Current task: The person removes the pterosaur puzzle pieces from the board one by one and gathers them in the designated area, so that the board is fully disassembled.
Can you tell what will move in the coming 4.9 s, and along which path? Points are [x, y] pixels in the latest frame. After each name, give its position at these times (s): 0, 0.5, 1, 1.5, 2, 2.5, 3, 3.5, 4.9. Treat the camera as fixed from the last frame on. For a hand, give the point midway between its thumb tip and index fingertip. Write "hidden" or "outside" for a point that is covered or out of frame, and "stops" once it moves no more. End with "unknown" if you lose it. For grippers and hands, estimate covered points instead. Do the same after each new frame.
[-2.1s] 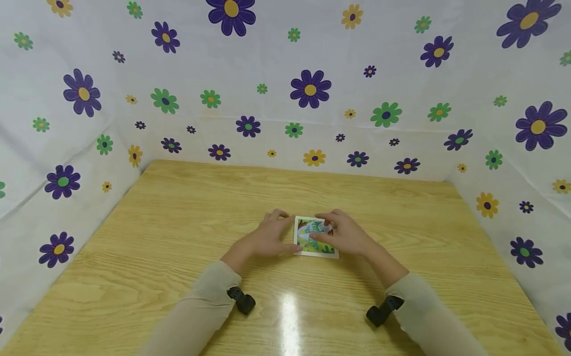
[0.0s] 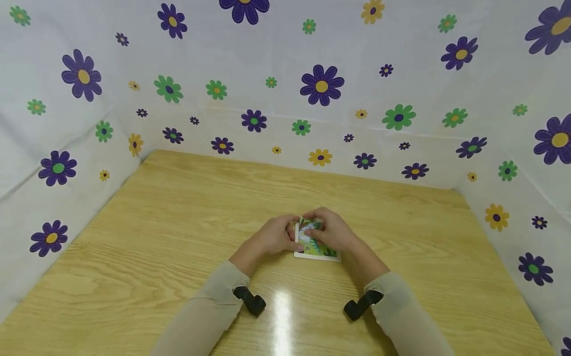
puzzle piece with brown branch: [306, 223] [307, 223] [309, 225] [323, 224] [343, 223] [347, 227] stops
right hand: [305, 223] [305, 222] [311, 223] [326, 218] [344, 217] [349, 221] [349, 224] [350, 217] [320, 223]

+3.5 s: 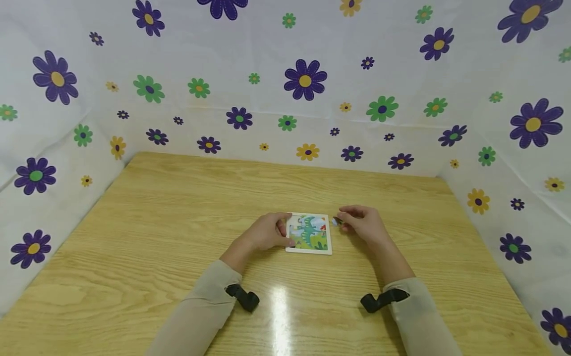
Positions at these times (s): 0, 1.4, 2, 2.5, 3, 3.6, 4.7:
puzzle piece with teal wing tip: [309, 222] [307, 222] [309, 221] [316, 218] [333, 217] [354, 222] [353, 224]
right hand: [339, 210] [310, 218] [314, 218] [321, 214] [336, 214] [355, 216] [356, 217]

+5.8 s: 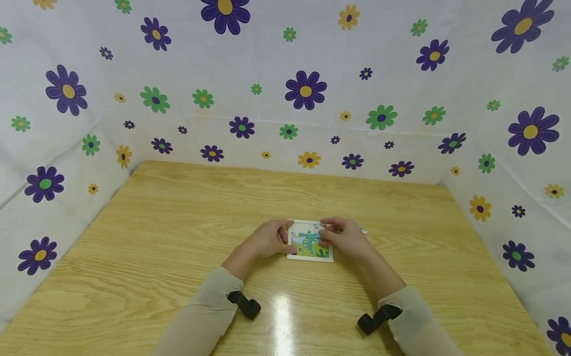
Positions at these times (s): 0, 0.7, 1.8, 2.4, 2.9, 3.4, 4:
pale blue sky corner puzzle piece: [320, 228] [321, 227] [330, 229] [352, 230] [370, 230] [377, 230] [375, 231]
right hand: [321, 225] [322, 226] [328, 225] [356, 225] [370, 225] [378, 224] [378, 227]

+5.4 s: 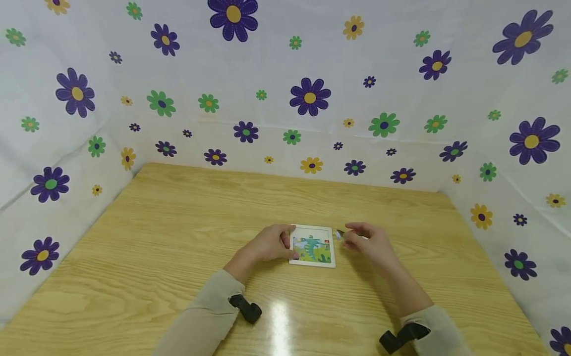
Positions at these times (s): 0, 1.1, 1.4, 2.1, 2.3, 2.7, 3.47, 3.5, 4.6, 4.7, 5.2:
pale blue and green edge puzzle piece: [299, 244] [299, 244] [299, 243] [298, 243] [298, 243] [300, 243] [312, 241] [314, 241] [341, 243] stops
right hand: [345, 227] [303, 239] [303, 239] [305, 235] [304, 234] [303, 234] [318, 235] [320, 235] [343, 242] stops

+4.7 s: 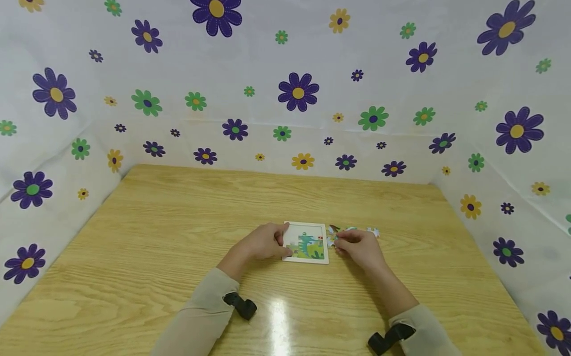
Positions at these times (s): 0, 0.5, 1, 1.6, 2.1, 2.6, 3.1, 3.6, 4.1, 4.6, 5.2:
puzzle piece with teal pterosaur body: [305, 241] [305, 241] [305, 241] [305, 241] [303, 240] [303, 240] [304, 238] [307, 239] [306, 236] [315, 235] [341, 237]
right hand: [335, 238] [335, 238] [325, 231] [304, 232] [304, 234] [306, 232] [305, 231] [307, 233] [308, 230] [321, 228] [347, 232]

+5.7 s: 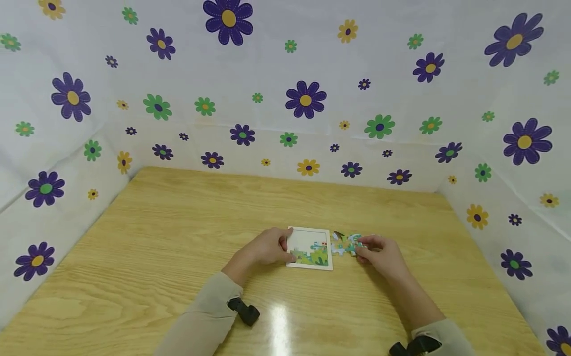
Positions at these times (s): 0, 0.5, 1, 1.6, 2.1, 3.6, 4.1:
puzzle piece with red volcano patch: [320, 247] [320, 247] [320, 247] [320, 247] [320, 247] [348, 246] [372, 250]
right hand: [356, 244] [358, 245] [358, 246] [328, 242] [324, 245] [352, 242] [373, 245]

